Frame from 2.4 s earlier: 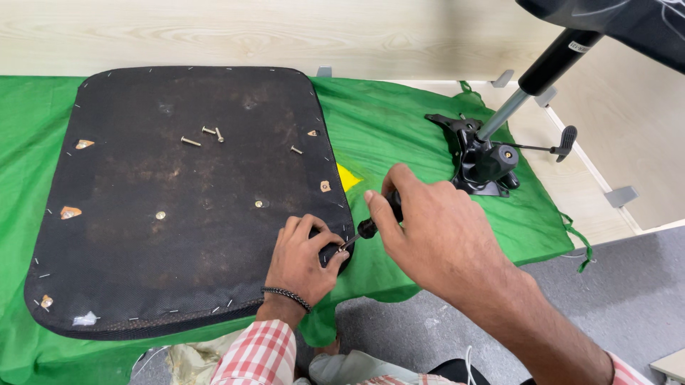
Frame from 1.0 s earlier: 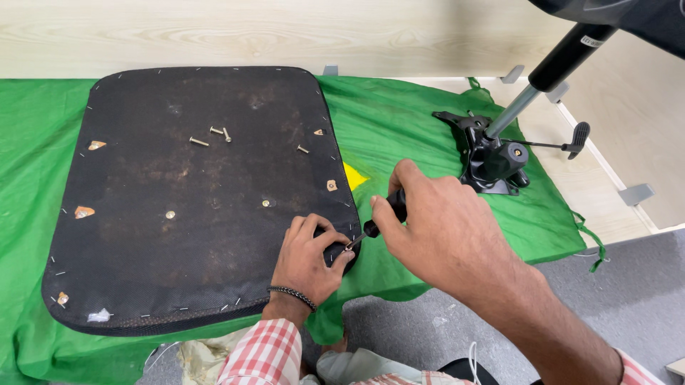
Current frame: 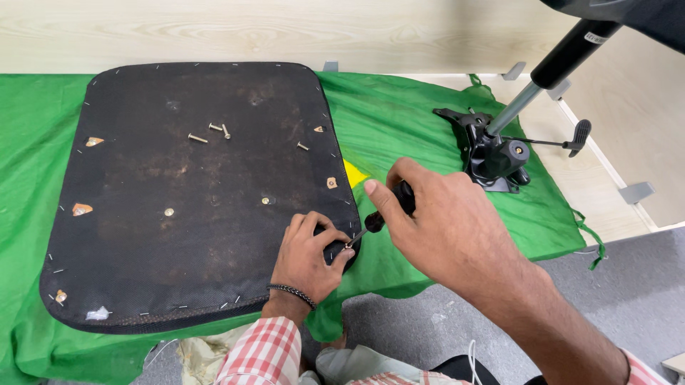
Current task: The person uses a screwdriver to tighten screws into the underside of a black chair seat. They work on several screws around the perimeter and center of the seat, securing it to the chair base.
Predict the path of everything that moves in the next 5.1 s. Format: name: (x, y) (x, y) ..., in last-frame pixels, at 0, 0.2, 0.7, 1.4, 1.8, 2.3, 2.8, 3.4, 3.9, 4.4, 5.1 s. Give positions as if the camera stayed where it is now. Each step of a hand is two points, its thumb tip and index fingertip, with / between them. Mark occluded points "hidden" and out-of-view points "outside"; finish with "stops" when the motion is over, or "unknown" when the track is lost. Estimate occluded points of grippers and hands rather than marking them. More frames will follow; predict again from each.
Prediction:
right hand: (377, 197)/(400, 198) (376, 214)/(398, 178) (372, 208)/(392, 175) (377, 211)/(396, 197) (375, 205)/(401, 192) (378, 215)/(398, 183) (385, 215)/(404, 188) (377, 206)/(403, 182) (382, 198)/(407, 198) (385, 194)/(409, 193) (385, 214)/(397, 178)

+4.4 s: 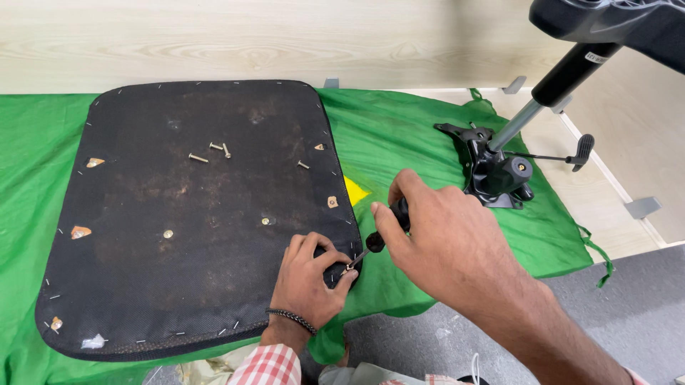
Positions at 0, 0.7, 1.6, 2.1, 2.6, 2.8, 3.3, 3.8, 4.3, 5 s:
right hand: (382, 216)/(406, 214) (382, 238)/(394, 201) (369, 234)/(395, 206) (377, 231)/(392, 199) (375, 233)/(398, 202) (388, 220)/(409, 223) (387, 223)/(405, 217) (389, 221)/(410, 211) (385, 226)/(404, 201) (369, 228)/(369, 195)

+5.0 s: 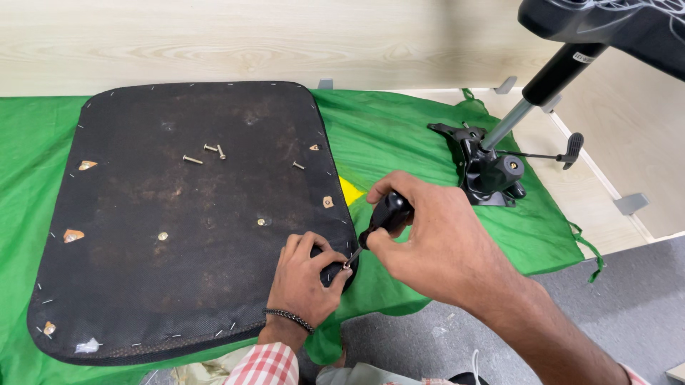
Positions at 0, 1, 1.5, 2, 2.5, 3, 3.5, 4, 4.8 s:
right hand: (367, 227)/(367, 193) (367, 228)/(388, 201) (365, 224)/(399, 208) (383, 224)/(405, 225) (374, 217)/(392, 201) (372, 227)/(380, 196) (360, 221)/(367, 197) (347, 222)/(365, 205) (361, 219)/(378, 207)

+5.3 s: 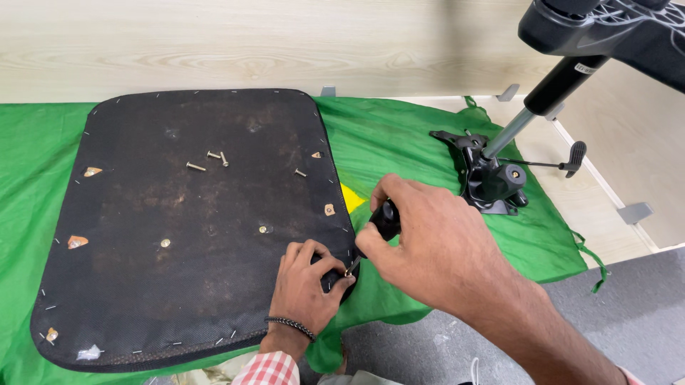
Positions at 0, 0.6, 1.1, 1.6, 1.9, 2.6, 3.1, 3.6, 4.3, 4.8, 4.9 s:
right hand: (361, 228)/(382, 207) (371, 221)/(388, 217) (348, 224)/(379, 206) (366, 245)/(380, 213) (365, 229)/(378, 220) (370, 239)/(386, 215) (365, 243)/(383, 213) (360, 232)/(383, 214) (366, 238)/(384, 214) (370, 225)/(388, 218) (362, 230)/(383, 213)

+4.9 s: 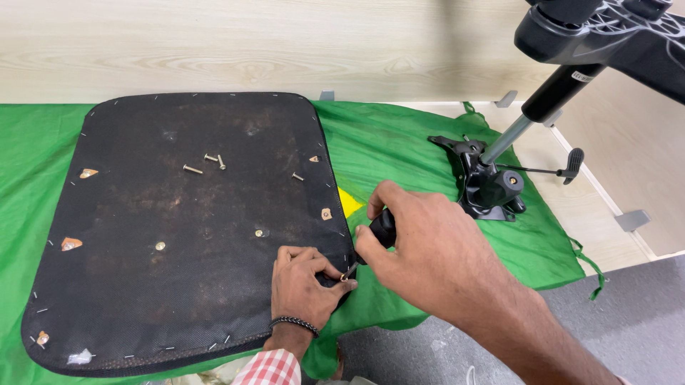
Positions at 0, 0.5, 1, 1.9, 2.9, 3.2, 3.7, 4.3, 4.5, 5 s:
right hand: (359, 233)/(381, 216) (372, 246)/(379, 216) (367, 257)/(368, 231) (372, 240)/(396, 232) (377, 250)/(378, 222) (368, 236)/(380, 209) (369, 238)/(395, 234) (370, 246)/(365, 214) (364, 258)/(365, 233) (370, 239)/(385, 218)

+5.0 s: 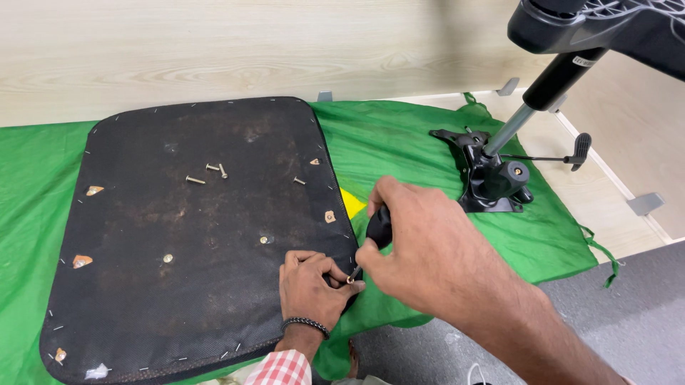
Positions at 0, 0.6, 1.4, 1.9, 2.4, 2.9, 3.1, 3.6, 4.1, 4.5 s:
silver screw: (350, 280) (354, 281) (350, 280) (351, 282) (348, 282) (350, 278) (348, 279) (342, 275) (334, 267) (329, 264)
left hand: (361, 289)/(342, 285) (359, 294)/(355, 272) (362, 289)/(344, 282) (360, 290)/(348, 279) (362, 291)/(343, 283) (358, 289)/(345, 277) (358, 287)/(343, 284) (360, 283)/(337, 278) (349, 272)/(336, 264) (341, 267)/(334, 257)
right hand: (370, 242)/(384, 219) (371, 239)/(390, 220) (349, 253)/(379, 237) (366, 249)/(374, 221) (368, 254)/(376, 228) (363, 255)/(369, 227) (360, 261)/(357, 229) (358, 243)/(368, 221) (363, 240)/(372, 211) (363, 233)/(373, 210)

